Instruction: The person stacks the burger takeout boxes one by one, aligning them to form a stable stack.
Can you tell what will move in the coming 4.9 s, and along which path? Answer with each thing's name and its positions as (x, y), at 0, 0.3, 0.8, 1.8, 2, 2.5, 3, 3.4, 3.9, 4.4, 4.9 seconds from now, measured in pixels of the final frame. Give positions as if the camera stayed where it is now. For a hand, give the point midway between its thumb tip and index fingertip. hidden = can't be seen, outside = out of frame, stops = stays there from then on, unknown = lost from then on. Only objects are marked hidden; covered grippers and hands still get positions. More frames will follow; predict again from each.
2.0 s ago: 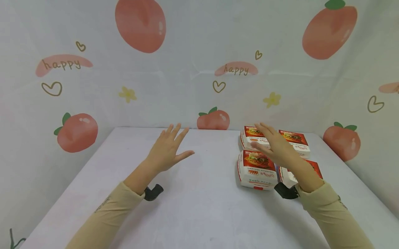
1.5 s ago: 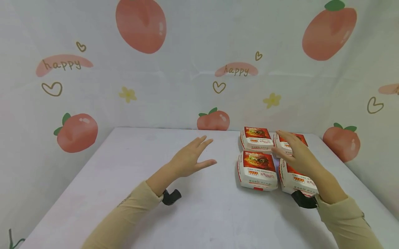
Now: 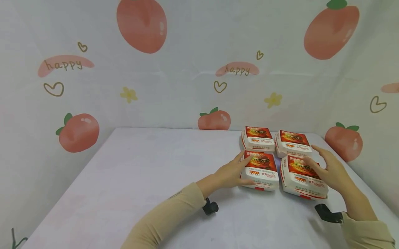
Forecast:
red and white burger box: (259, 171) (259, 171) (259, 170) (244, 169) (236, 167) (219, 167) (212, 169) (209, 171) stops
left hand: (253, 170) (253, 170) (252, 169) (235, 168) (227, 167) (209, 168) (201, 171) (199, 172) (197, 172) unknown
right hand: (308, 152) (311, 154) (312, 157) (311, 165) (310, 168) (308, 174) (307, 175) (308, 176) (307, 175) (306, 173) (305, 170)

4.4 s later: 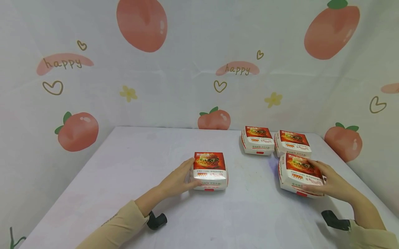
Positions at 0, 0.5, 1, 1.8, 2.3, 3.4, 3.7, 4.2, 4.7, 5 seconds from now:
red and white burger box: (301, 174) (300, 172) (294, 168) (281, 162) (272, 157) (252, 151) (249, 151) (240, 151) (231, 155) (228, 156)
right hand: (306, 173) (305, 170) (299, 166) (286, 160) (276, 156) (256, 151) (252, 150) (243, 151) (233, 153) (230, 154)

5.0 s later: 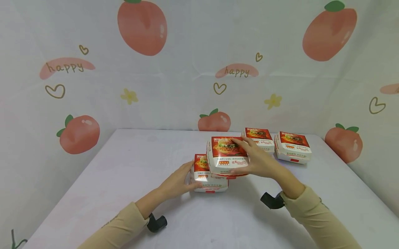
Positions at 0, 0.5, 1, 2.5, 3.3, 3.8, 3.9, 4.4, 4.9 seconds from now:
red and white burger box: (209, 175) (209, 178) (209, 181) (210, 183) stops
red and white burger box: (228, 157) (222, 158) (217, 158) (211, 159) stops

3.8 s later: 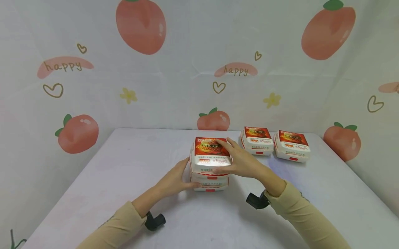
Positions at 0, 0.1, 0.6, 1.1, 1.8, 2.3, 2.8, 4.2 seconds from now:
left hand: (195, 171) (195, 170) (199, 173) (198, 174) (191, 164) (195, 160) stops

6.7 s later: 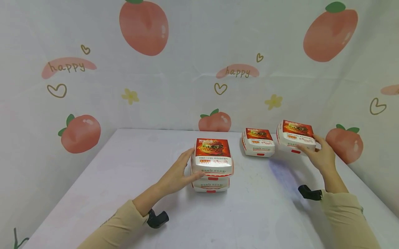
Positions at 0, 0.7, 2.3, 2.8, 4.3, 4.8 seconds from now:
red and white burger box: (296, 136) (293, 131) (269, 125) (262, 126) (244, 130) (236, 134)
right hand: (307, 139) (304, 133) (281, 128) (274, 128) (255, 133) (249, 136)

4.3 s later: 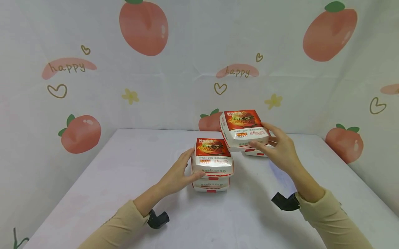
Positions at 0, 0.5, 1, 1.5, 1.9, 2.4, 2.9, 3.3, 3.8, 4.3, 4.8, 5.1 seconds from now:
red and white burger box: (244, 130) (236, 133) (231, 136) (224, 139) (222, 140) (220, 141) (218, 141) stops
right hand: (255, 133) (249, 136) (243, 138) (236, 141) (233, 141) (232, 142) (229, 144) stops

